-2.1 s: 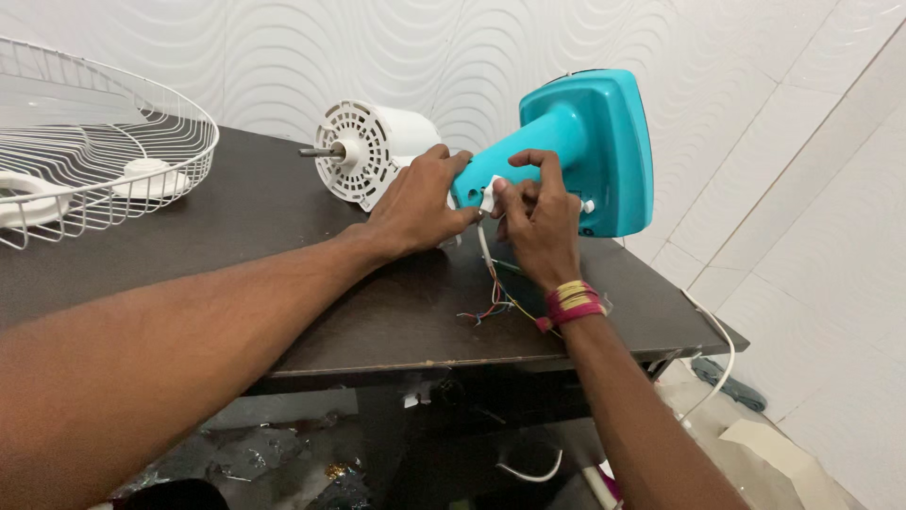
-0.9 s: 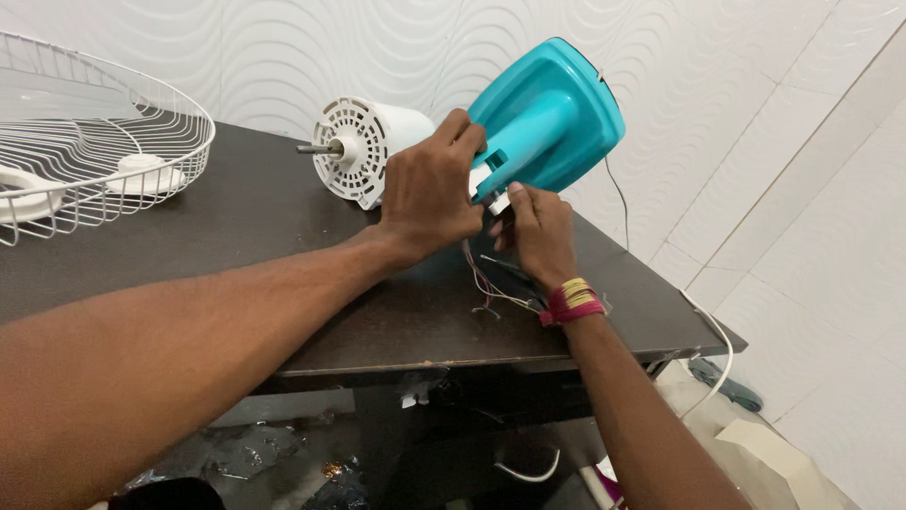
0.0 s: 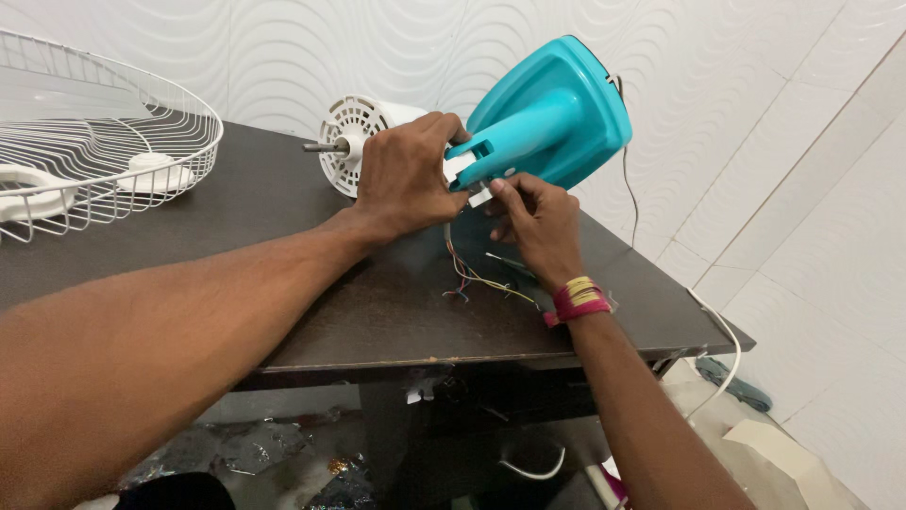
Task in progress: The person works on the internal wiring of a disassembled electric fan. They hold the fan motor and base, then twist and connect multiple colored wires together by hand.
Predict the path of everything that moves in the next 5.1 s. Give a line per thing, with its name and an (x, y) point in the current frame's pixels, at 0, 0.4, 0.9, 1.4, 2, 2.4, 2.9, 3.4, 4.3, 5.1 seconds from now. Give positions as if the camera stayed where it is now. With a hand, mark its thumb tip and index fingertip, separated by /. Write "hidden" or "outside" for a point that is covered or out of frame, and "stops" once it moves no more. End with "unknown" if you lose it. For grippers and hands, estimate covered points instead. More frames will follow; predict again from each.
small white wing knob: (481, 195) (491, 194) (497, 180) (499, 181) (496, 184) (497, 186) (496, 188) (502, 178) (504, 180) (504, 172)
bundle of colored wires: (462, 272) (463, 273) (469, 273) (474, 272) (474, 272) (474, 272) (474, 272) (474, 272) (478, 276) (482, 275)
right hand: (493, 182)/(490, 197) (504, 176)/(508, 180) (499, 183)/(495, 192) (495, 201)/(512, 171) (482, 202)/(510, 171) (512, 169)/(499, 204) (508, 183)/(520, 171) (497, 185)/(519, 170) (525, 174)/(526, 162) (509, 191)/(512, 159)

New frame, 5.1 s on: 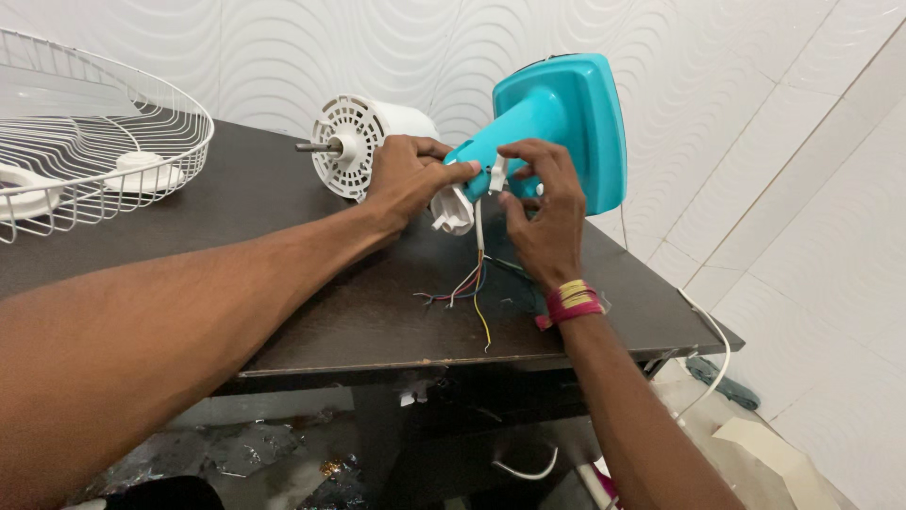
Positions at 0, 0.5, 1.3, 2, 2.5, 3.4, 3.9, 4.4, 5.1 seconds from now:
turquoise fan base: (552, 130) (554, 131) (551, 128) (552, 129) (552, 129) (561, 136) (565, 139) (564, 138) (569, 168)
small white wing knob: (498, 173) (501, 172) (497, 169) (497, 169) (499, 174) (502, 184) (508, 179) (491, 157) (489, 143)
bundle of colored wires: (477, 276) (480, 279) (480, 279) (480, 279) (480, 279) (480, 279) (480, 279) (472, 274) (502, 247)
left hand: (470, 174)/(454, 164) (473, 174)/(455, 167) (472, 173)/(454, 171) (473, 176)/(453, 173) (474, 175)/(453, 173) (480, 185)/(464, 173) (479, 189)/(466, 174) (465, 156)/(460, 174) (461, 138)/(444, 182)
right hand: (503, 192)/(506, 159) (504, 177)/(536, 157) (504, 194)/(538, 145) (507, 176)/(534, 154) (512, 193)/(494, 149) (520, 167)/(515, 201) (500, 183)/(521, 163) (523, 205)/(544, 153) (505, 195)/(497, 143)

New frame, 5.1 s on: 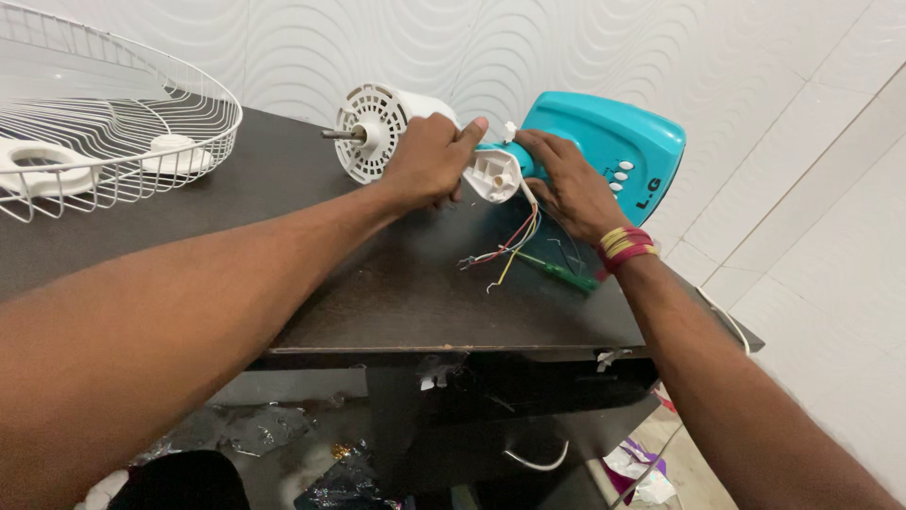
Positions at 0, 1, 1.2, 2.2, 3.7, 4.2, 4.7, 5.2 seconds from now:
small white wing knob: (510, 132) (492, 160) (496, 163) (482, 147) (491, 151) stops
bundle of colored wires: (520, 238) (489, 253) (491, 249) (464, 219) (459, 239) (463, 240) (470, 226) (481, 233)
left hand: (481, 127)/(462, 172) (383, 118)/(401, 92) (393, 147)/(424, 117) (425, 148)/(429, 140) (433, 146)/(436, 142) (432, 144)/(436, 139) (412, 152)/(440, 159) (450, 157)/(455, 149)
right hand: (524, 186)/(518, 133) (508, 205)/(506, 156) (511, 204)/(507, 157) (493, 197)/(496, 147) (448, 231)/(447, 219) (443, 234)/(445, 231) (469, 173)/(466, 169) (496, 158)/(487, 154)

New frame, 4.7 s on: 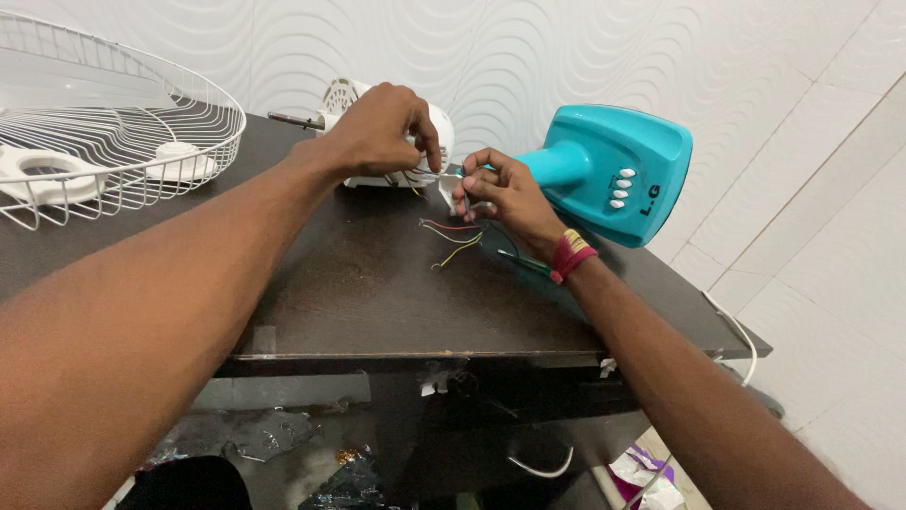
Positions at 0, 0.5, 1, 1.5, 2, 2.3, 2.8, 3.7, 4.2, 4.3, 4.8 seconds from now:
bundle of colored wires: (466, 229) (477, 237) (482, 233) (489, 233) (479, 229) (474, 222) (472, 224) stops
left hand: (408, 157)/(435, 163) (445, 161)/(450, 153) (448, 132)/(452, 137) (455, 145)/(449, 147) (457, 142)/(449, 140) (460, 148)/(454, 143) (459, 145)/(453, 148) (467, 170)/(459, 163) (464, 171)/(453, 171) stops
right hand: (465, 177)/(461, 172) (492, 161)/(482, 158) (515, 147)/(509, 154) (509, 139)/(501, 138) (493, 147)/(484, 153) (477, 158)/(487, 145) (472, 157)/(484, 143) (484, 161)/(465, 144) (473, 162)/(467, 149) (474, 163)/(468, 150) (470, 162)/(475, 160)

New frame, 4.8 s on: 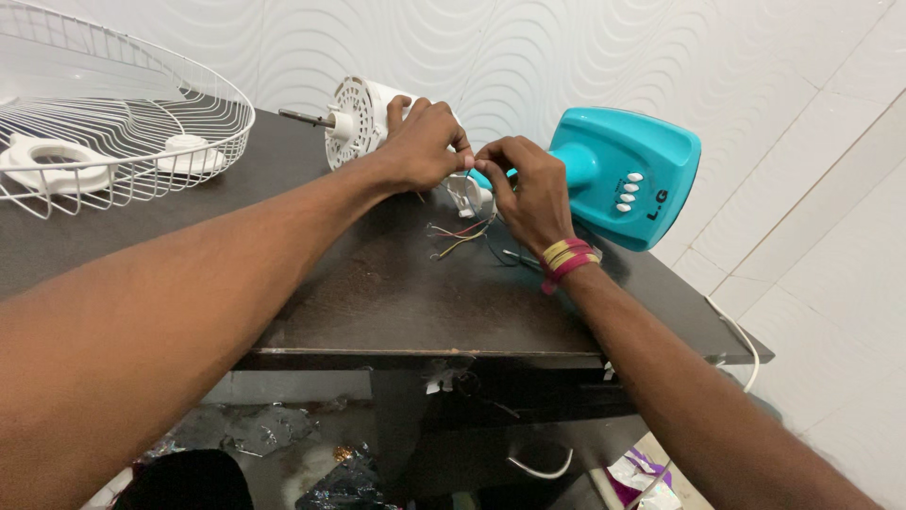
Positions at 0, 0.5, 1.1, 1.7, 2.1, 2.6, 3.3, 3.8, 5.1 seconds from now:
left hand: (475, 168)/(460, 170) (464, 176)/(458, 170) (454, 156)/(459, 171) (455, 162)/(456, 164) (449, 153)/(460, 167) (448, 157)/(456, 166) (448, 159)/(457, 168) (450, 158)/(457, 169) (467, 164)/(459, 161)
right hand: (479, 161)/(484, 159) (480, 163)/(483, 172) (488, 170)/(480, 184) (474, 176)/(481, 161) (482, 163)/(477, 179) (497, 149)/(470, 185) (472, 173)/(477, 163) (478, 162)/(469, 181) (477, 161)/(486, 157)

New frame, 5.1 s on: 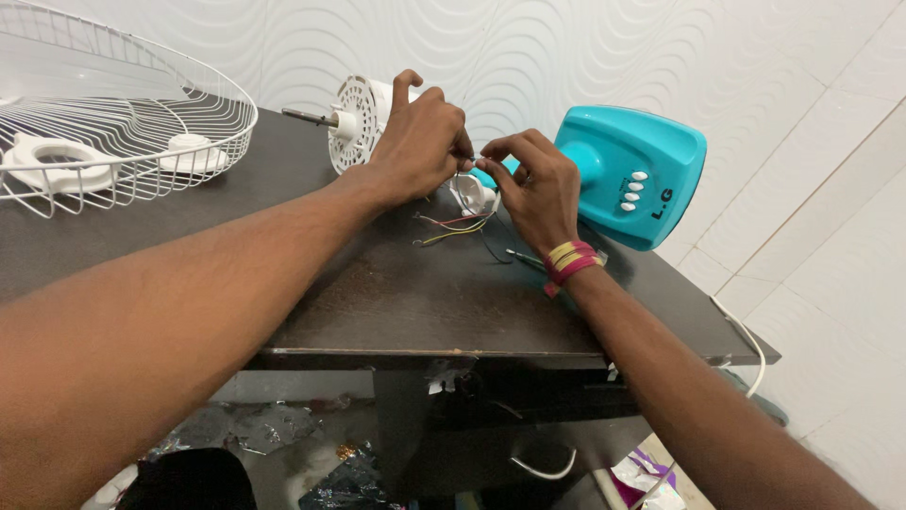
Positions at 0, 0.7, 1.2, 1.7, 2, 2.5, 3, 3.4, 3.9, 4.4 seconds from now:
left hand: (470, 163)/(462, 161) (448, 157)/(460, 166) (458, 158)/(460, 163) (463, 166)/(458, 168) (455, 159)/(460, 169) (462, 158)/(461, 159) (464, 160)/(462, 160) (446, 158)/(459, 169) (454, 170)/(444, 149) (455, 163)/(447, 153)
right hand: (480, 161)/(489, 157) (486, 165)/(474, 179) (476, 171)/(485, 160) (476, 166)/(481, 171) (480, 165)/(475, 176) (482, 170)/(491, 152) (481, 163)/(483, 163) (485, 164)/(476, 177) (496, 164)/(483, 175) (485, 212)/(469, 213)

